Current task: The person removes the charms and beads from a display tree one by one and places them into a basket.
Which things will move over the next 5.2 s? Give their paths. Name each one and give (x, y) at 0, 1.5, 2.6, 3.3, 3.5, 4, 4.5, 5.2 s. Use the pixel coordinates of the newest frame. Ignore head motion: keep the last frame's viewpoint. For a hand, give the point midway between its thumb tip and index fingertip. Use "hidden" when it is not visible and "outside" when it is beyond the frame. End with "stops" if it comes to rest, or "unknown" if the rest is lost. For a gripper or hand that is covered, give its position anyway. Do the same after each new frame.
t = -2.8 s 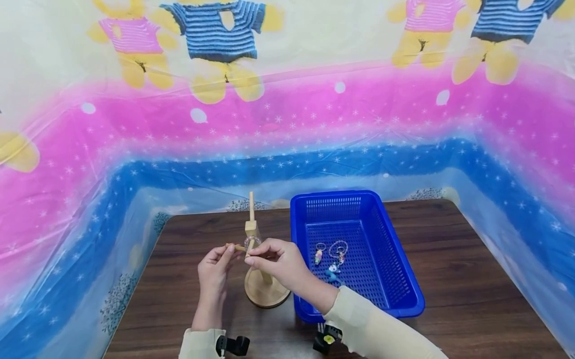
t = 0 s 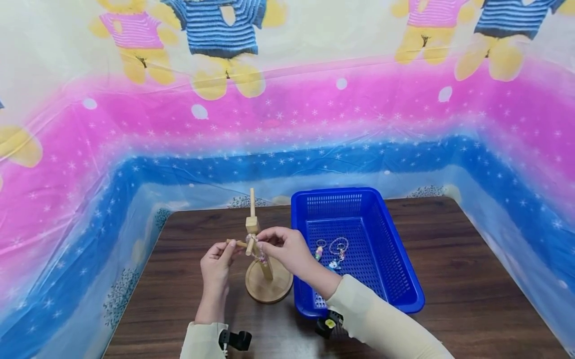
pink and purple beaded bracelet: (256, 247) (251, 257) (255, 268) (278, 257) (286, 250) (302, 234) (310, 231) (314, 231)
right hand: (254, 239) (249, 245) (253, 256) (276, 245) (283, 236) (297, 222) (303, 220) (308, 219)

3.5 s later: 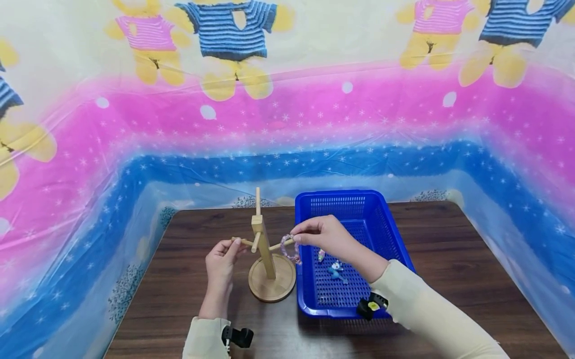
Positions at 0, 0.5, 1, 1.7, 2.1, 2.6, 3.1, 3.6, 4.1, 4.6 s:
pink and purple beaded bracelet: (290, 248) (306, 234) (314, 231) (318, 231) (318, 232) (315, 235) (318, 236) (322, 237) stops
right hand: (287, 234) (301, 221) (307, 220) (311, 220) (312, 220) (309, 224) (313, 225) (321, 227) (323, 232) (325, 233)

